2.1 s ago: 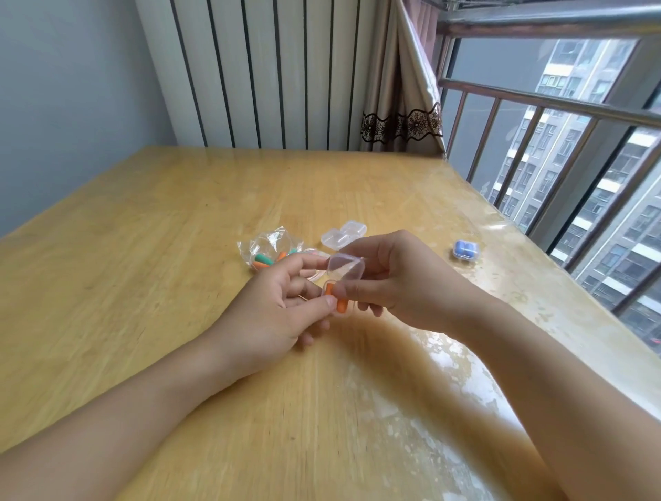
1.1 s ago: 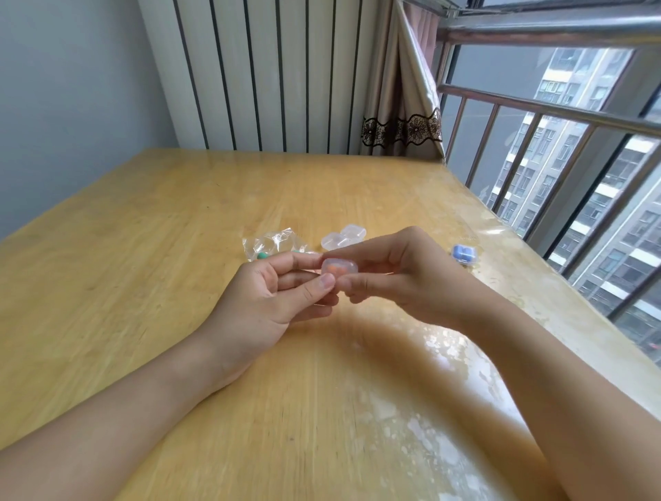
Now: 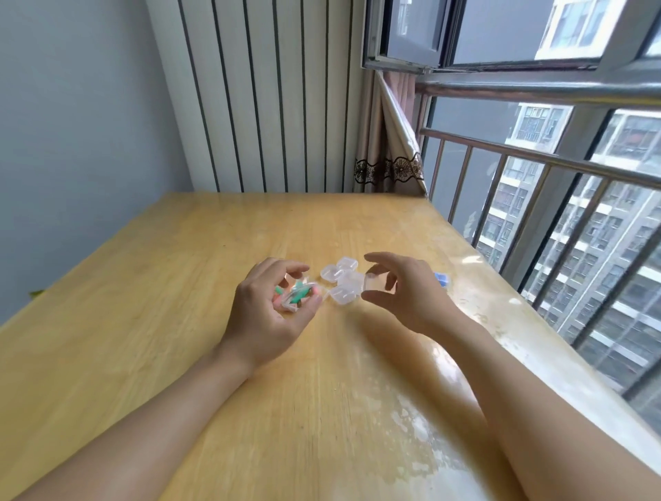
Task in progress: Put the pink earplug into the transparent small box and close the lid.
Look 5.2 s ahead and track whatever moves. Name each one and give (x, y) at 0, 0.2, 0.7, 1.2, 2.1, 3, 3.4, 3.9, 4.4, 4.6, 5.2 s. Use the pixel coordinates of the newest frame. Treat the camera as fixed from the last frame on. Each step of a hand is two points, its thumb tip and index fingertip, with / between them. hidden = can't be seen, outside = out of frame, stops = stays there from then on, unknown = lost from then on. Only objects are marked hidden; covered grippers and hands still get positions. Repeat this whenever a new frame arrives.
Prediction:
small clear rounded box: (374, 282) (326, 289) (322, 292) (323, 300) (343, 340) stops
clear plastic bag of earplugs: (295, 292) (295, 292) (295, 292) (295, 292) (295, 292) (292, 284) (292, 284) (291, 279) (295, 283) stops
pale pink foam earplugs: (306, 301) (306, 301) (306, 301) (306, 301) (306, 301) hidden hidden (308, 296) (335, 301) (336, 308) (333, 328)
left hand: (316, 296)/(309, 272) (321, 280)/(322, 278) (330, 305)/(325, 278) (311, 289)/(314, 281) (279, 289)/(278, 263) (297, 304)/(316, 291) (295, 301)/(314, 286) (296, 299)/(312, 286) (337, 307)/(336, 309) (339, 312)/(335, 321) (336, 330)/(319, 339)
right hand: (364, 293)/(366, 258) (319, 306)/(319, 253) (327, 294)/(328, 283) (337, 297)/(325, 290) (335, 295)/(327, 295) (305, 305)/(311, 303) (302, 304)/(297, 308) (307, 292)/(310, 294) (338, 303)/(333, 300) (345, 309)/(340, 305) (369, 313)/(367, 309)

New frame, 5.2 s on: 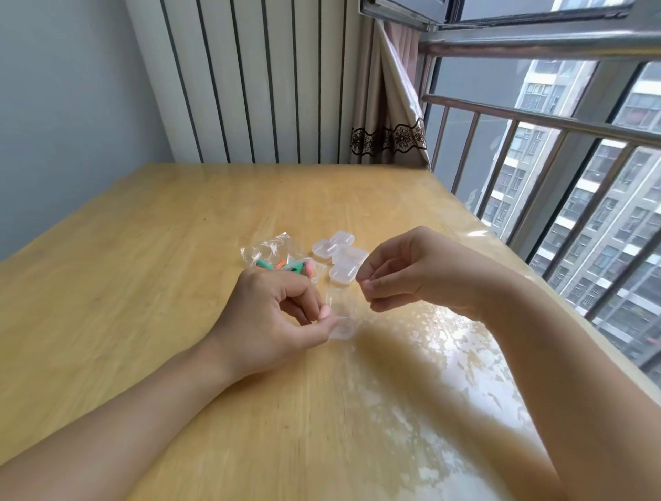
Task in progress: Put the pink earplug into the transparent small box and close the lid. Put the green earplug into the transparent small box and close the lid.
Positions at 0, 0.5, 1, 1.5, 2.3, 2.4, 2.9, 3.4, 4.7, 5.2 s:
small clear rounded box: (340, 321) (339, 330) (337, 329) (343, 330) (340, 318) (340, 318) (337, 310) (335, 301) hidden hidden
small clear rounded box: (342, 274) (342, 274) (342, 274) (342, 274) (342, 274) (342, 274) (342, 274) (342, 274) (353, 277) (335, 259)
pale pink foam earplugs: (324, 311) (330, 321) (333, 326) (338, 324) (340, 322) (340, 322) (338, 316) (334, 302) hidden hidden
left hand: (329, 312)/(308, 323) (341, 344)/(337, 318) (345, 353)/(344, 319) (342, 327)/(342, 319) (341, 343)/(326, 292) (344, 342)/(331, 280) (334, 317)/(336, 310) (335, 310)/(335, 292) (311, 300)/(308, 277) (319, 272)/(302, 253)
right hand: (368, 293)/(365, 288) (336, 316)/(347, 319) (344, 319)/(350, 319) (343, 328)/(348, 323) (357, 315)/(352, 295) (357, 310)/(356, 298) (335, 324)/(340, 307) (339, 305)/(355, 299) (346, 280)/(338, 266) (337, 279)/(329, 247)

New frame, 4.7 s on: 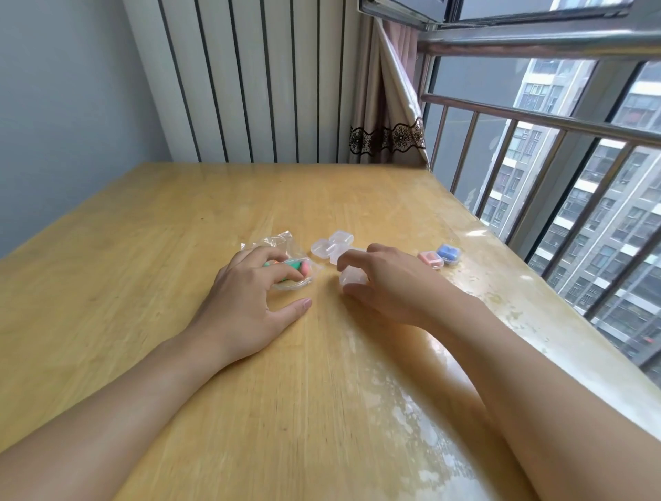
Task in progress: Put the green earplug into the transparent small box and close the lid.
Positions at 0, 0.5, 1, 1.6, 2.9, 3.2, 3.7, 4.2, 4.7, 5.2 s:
small clear rounded box: (352, 277) (334, 258) (310, 261) (318, 268) (333, 291) (343, 314) (329, 320) stops
clear plastic bag of earplugs: (282, 258) (282, 258) (282, 258) (282, 258) (282, 258) (282, 258) (282, 258) (292, 270) (297, 271) (297, 277)
green foam earplugs: (292, 265) (292, 265) (292, 265) (292, 265) (292, 265) (292, 265) (292, 265) (292, 265) (308, 279) (296, 290)
left hand: (310, 300)/(307, 276) (318, 271)/(301, 252) (316, 277)/(306, 255) (310, 282)/(304, 250) (329, 308)/(327, 281) (344, 337)/(335, 314) (278, 279)/(271, 234) (295, 275)/(307, 262) (271, 282)/(288, 251) (285, 283)/(291, 276)
right hand: (345, 280)/(337, 266) (336, 279)/(328, 246) (319, 281)/(315, 241) (314, 292)/(317, 242) (346, 279)/(336, 268) (341, 295)/(337, 289) (338, 274)/(326, 269) (313, 275)/(308, 283) (315, 287)/(324, 284) (307, 300)/(316, 288)

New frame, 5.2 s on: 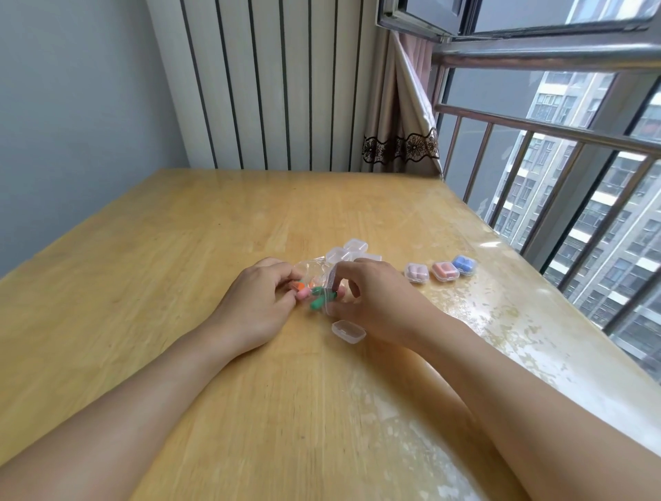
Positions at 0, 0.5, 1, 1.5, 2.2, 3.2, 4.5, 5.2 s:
small clear rounded box: (348, 331) (348, 331) (348, 331) (348, 331) (348, 331) (360, 333) (362, 329) (362, 315)
clear plastic bag of earplugs: (316, 285) (314, 289) (312, 291) (312, 284) (324, 267) stops
green foam earplugs: (322, 299) (319, 303) (317, 307) (331, 282) (372, 318) (360, 330) (366, 327) (373, 321)
left hand: (301, 290)/(307, 283) (314, 288)/(336, 275) (310, 288)/(332, 267) (311, 286)/(328, 265) (353, 344)/(357, 329) (364, 345)/(354, 330) (354, 329)/(352, 321) (356, 344)/(351, 313)
right hand: (323, 308)/(333, 296) (322, 310)/(320, 295) (317, 307)/(314, 301) (335, 284)/(333, 280) (367, 313)/(369, 313) (353, 332)/(360, 328) (347, 320)/(357, 317) (354, 321)/(350, 273)

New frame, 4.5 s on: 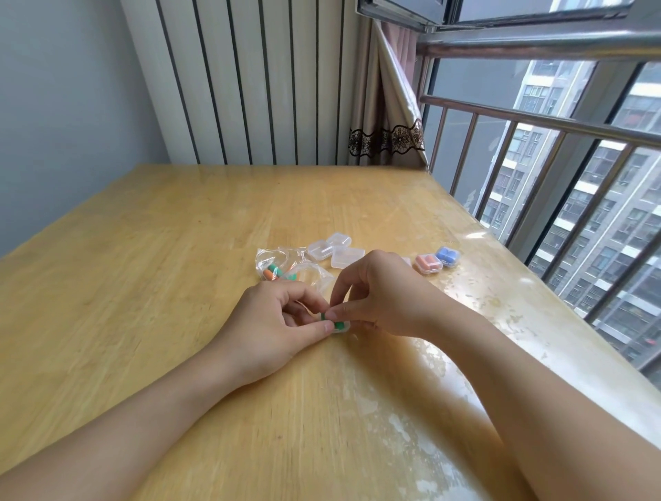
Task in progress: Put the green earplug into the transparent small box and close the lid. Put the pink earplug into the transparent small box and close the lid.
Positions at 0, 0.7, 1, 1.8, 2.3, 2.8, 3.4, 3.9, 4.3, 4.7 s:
small clear rounded box: (337, 324) (335, 311) (333, 314) (318, 279) (326, 289) (383, 287) hidden hidden hidden hidden
clear rectangular box: (347, 257) (347, 257) (347, 257) (347, 257) (347, 257) (347, 257) (347, 257) (321, 255) (306, 259) (305, 256)
green foam earplugs: (334, 322) (334, 318) (333, 318) (316, 277) (328, 289) (384, 287) hidden hidden hidden hidden
left hand: (335, 325)/(332, 316) (337, 339)/(331, 308) (335, 339)/(325, 281) (322, 290)/(311, 265) (329, 308)/(320, 279) (307, 289)/(303, 262) (292, 287)/(288, 263) (290, 262)/(279, 230) (312, 271)/(308, 255) (310, 277)/(306, 268)
right hand: (328, 315)/(338, 312) (335, 316)/(330, 267) (335, 312)/(335, 297) (320, 286)/(310, 271) (326, 302)/(333, 282) (390, 278)/(393, 273) (352, 274)/(355, 238) (341, 278)/(331, 216) (324, 273)/(316, 237) (315, 262)/(322, 228)

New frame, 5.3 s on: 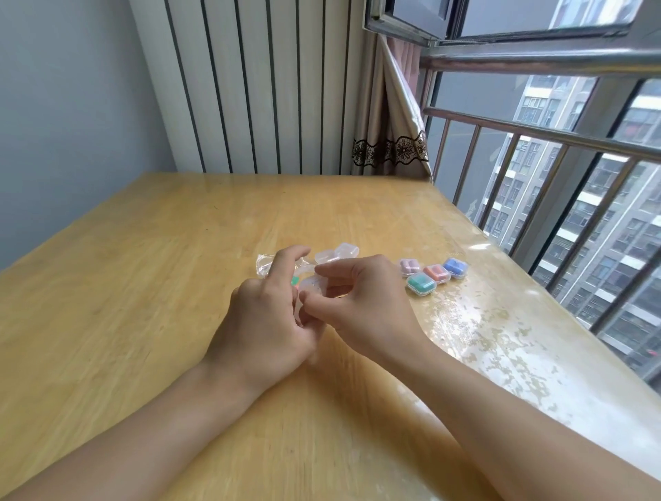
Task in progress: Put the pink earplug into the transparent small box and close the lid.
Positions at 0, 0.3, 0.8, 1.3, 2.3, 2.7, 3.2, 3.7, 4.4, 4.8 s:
clear rectangular box: (313, 290) (311, 289) (352, 325) (343, 340) stops
clear plastic bag of earplugs: (281, 268) (281, 268) (281, 268) (281, 268) (298, 298) (300, 299) (301, 297) (303, 297) (307, 298) (308, 296)
left hand: (321, 302)/(316, 247) (308, 294)/(309, 258) (343, 336)/(327, 329) (293, 301)/(285, 249) (288, 307)/(294, 278) (303, 308)/(292, 297) (304, 308)/(294, 301) (304, 306)/(294, 300) (310, 308)/(299, 304) (322, 312)/(307, 320)
right hand: (308, 298)/(317, 297) (333, 296)/(323, 275) (343, 291)/(344, 272) (324, 305)/(323, 280) (302, 298)/(303, 298) (322, 301)/(318, 294) (330, 301)/(317, 297) (327, 305)/(315, 301) (324, 307)/(310, 300) (316, 313)/(316, 305)

